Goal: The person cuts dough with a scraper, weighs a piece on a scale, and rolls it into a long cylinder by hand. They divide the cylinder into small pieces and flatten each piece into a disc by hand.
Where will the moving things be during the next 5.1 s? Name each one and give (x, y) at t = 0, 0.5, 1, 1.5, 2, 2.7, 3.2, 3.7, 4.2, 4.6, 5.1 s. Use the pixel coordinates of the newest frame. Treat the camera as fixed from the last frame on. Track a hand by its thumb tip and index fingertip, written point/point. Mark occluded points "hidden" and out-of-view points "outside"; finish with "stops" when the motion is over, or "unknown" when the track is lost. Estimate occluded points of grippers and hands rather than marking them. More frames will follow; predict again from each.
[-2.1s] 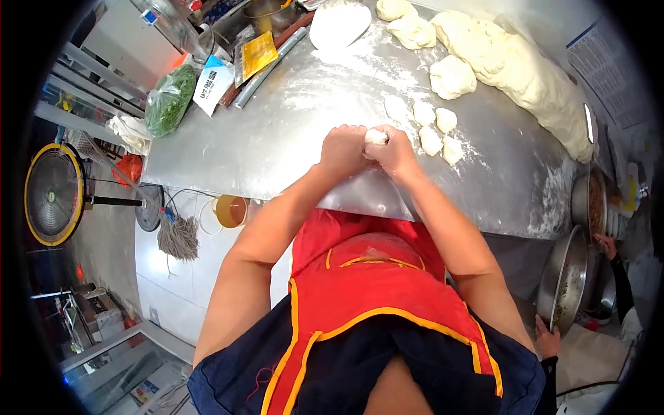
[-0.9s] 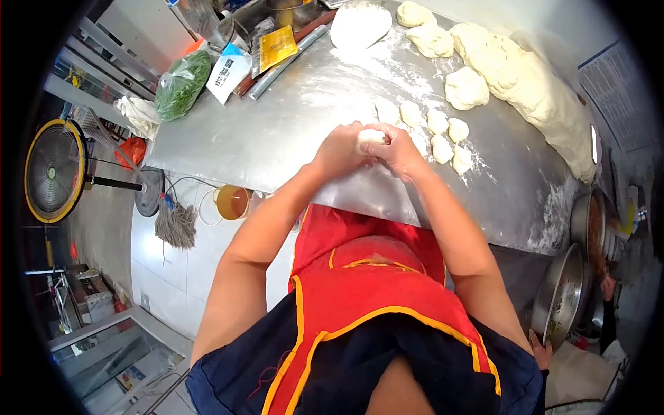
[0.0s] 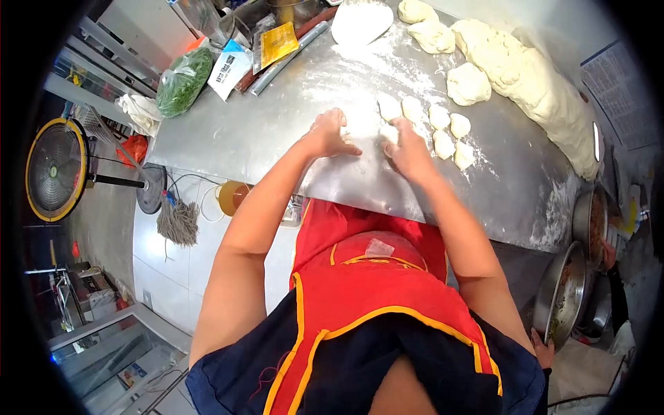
short dough log: (345, 127) (336, 151) (355, 144) (363, 140) (357, 143) (307, 109) (316, 127) (353, 135) (354, 138) (367, 136) (383, 133)
small dough piece: hidden hidden hidden hidden (368, 139) (350, 81) (350, 97) (357, 100) stops
left hand: (357, 153)/(343, 121) (339, 166)/(337, 141) (361, 167)/(353, 144) (367, 162)/(353, 142) (352, 154)/(348, 152) (326, 119)/(317, 114) (306, 106)/(324, 116) (351, 115)/(359, 119) (353, 119)/(365, 128) (388, 144)/(370, 126) (397, 145)/(387, 125)
right hand: (386, 144)/(393, 128) (374, 148)/(379, 121) (357, 158)/(353, 132) (356, 152)/(356, 134) (358, 151)/(358, 139) (354, 95)/(363, 75) (351, 109)/(363, 86) (449, 132)/(455, 116) (435, 129)/(438, 114) (473, 146)/(482, 132) (462, 156)/(468, 145)

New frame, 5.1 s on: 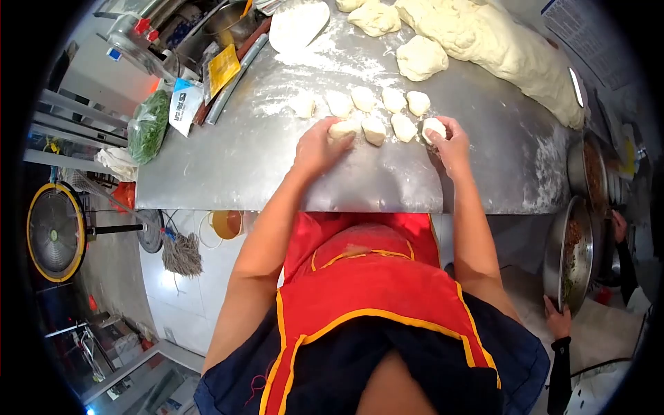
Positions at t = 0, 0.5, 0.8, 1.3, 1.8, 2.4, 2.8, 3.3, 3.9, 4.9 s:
short dough log: (334, 132) hidden hidden hidden hidden hidden (363, 85) hidden hidden hidden
small dough piece: (418, 103) (418, 103) (418, 103) (417, 103) (427, 104) (425, 103) (424, 102) (398, 96) (417, 101) (417, 101)
small dough piece: (434, 130) (428, 127) (423, 125) (411, 120) stops
small dough piece: (404, 127) (397, 129) (396, 137) (387, 121) stops
left hand: (351, 140)/(338, 122) (373, 143)/(362, 117) (382, 141)/(372, 123) (380, 121)/(372, 105) (423, 113)/(419, 96) (430, 101)/(417, 91) (375, 51)/(369, 82) (393, 105)/(393, 91) (398, 100)/(396, 92) (406, 130)/(398, 123)
right hand: (424, 135)/(431, 121) (400, 139)/(394, 117) (394, 148)/(397, 126) (421, 106)/(424, 95) (426, 102)/(427, 99) (460, 102)/(458, 100) (424, 106)/(422, 98) (398, 102)/(401, 94) (433, 108)/(430, 101) (411, 118)/(411, 117)

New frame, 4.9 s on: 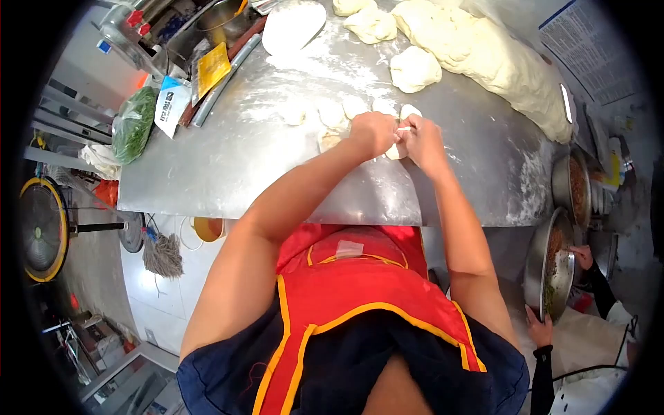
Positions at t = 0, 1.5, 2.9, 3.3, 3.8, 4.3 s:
small dough piece: (385, 108) (370, 110) (383, 111) stops
left hand: (396, 143)/(388, 135) (360, 118)/(352, 113) (370, 158)/(371, 147) (320, 116)/(320, 107) (334, 123)/(336, 104) (335, 122)/(333, 112)
right hand: (403, 131)/(403, 130) (367, 110)/(367, 115) (385, 115)/(379, 110) (338, 120)/(348, 113) (336, 117)/(344, 112) (339, 114)/(339, 118)

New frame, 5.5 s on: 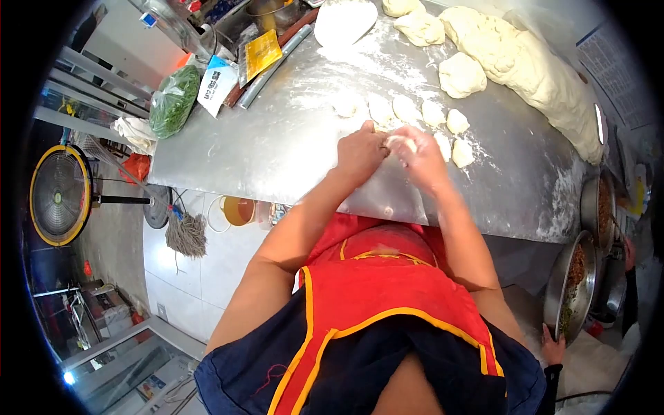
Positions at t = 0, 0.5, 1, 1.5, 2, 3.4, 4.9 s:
short dough log: (386, 143) (389, 147) (391, 145) (402, 139) (397, 129) (322, 94) (317, 93)
left hand: (384, 152)/(388, 135) (384, 118)/(399, 122) (384, 113)/(402, 117) (378, 109)/(422, 120) (382, 108)/(402, 109) (316, 85)/(309, 82) (507, 116)/(503, 138)
right hand: (395, 140)/(395, 139) (401, 114)/(396, 103) (403, 130)/(403, 108) (413, 118)/(407, 121) (432, 108)/(407, 106) (506, 139)/(499, 155) (499, 163)/(501, 142)

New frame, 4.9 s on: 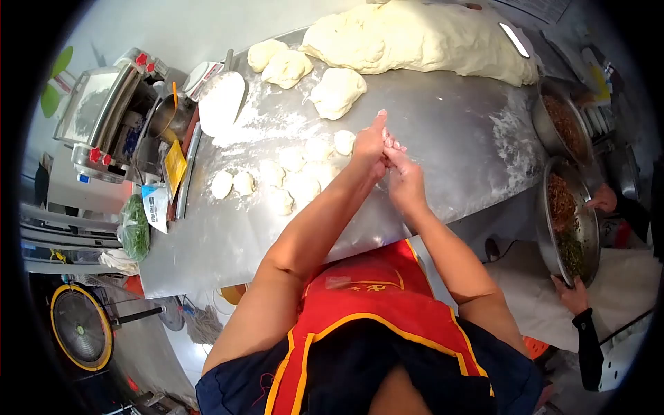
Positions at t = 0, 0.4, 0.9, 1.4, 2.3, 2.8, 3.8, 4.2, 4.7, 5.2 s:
left hand: (379, 110)/(383, 136) (379, 104)/(403, 111) (374, 81)/(378, 106) (389, 97)/(388, 112) (390, 96)/(396, 109) (293, 112)/(291, 101) (260, 230)/(245, 212) stops
right hand: (390, 163)/(382, 142) (382, 144)/(380, 134) (443, 84)/(435, 88) (421, 118)/(391, 118) (410, 102)/(381, 101) (378, 152)/(372, 138) (391, 129)/(383, 107) (412, 74)/(418, 72) (405, 72)/(429, 67) (339, 130)/(341, 103)

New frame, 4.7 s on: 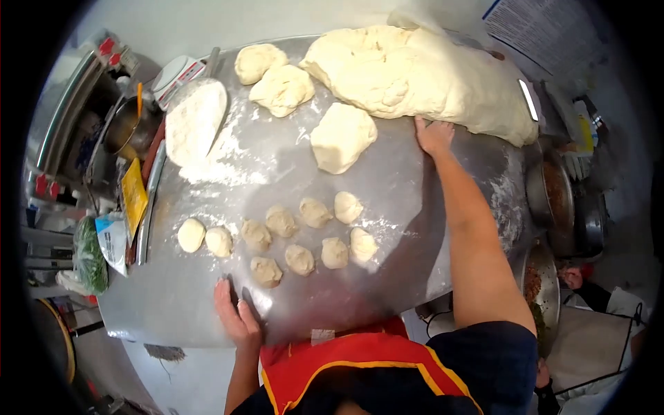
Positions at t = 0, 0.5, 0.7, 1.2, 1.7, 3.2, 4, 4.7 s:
small dough piece: (334, 252) (334, 252) (334, 252) (334, 252) (334, 252) (334, 252) (334, 252) (302, 263)
left hand: (240, 304)/(225, 283) (241, 304)/(222, 287) (230, 295)/(207, 281) (181, 152)/(167, 137) (196, 138)/(194, 130) (339, 204)/(343, 193) (289, 262)/(305, 255) (256, 241)/(240, 215)
right hand: (417, 120)/(442, 117) (350, 204)/(356, 168) (359, 220)/(369, 185) (402, 272)/(416, 249) (399, 270)/(410, 245) (398, 271)/(410, 251) (399, 270)/(409, 251) (303, 293)/(293, 267)

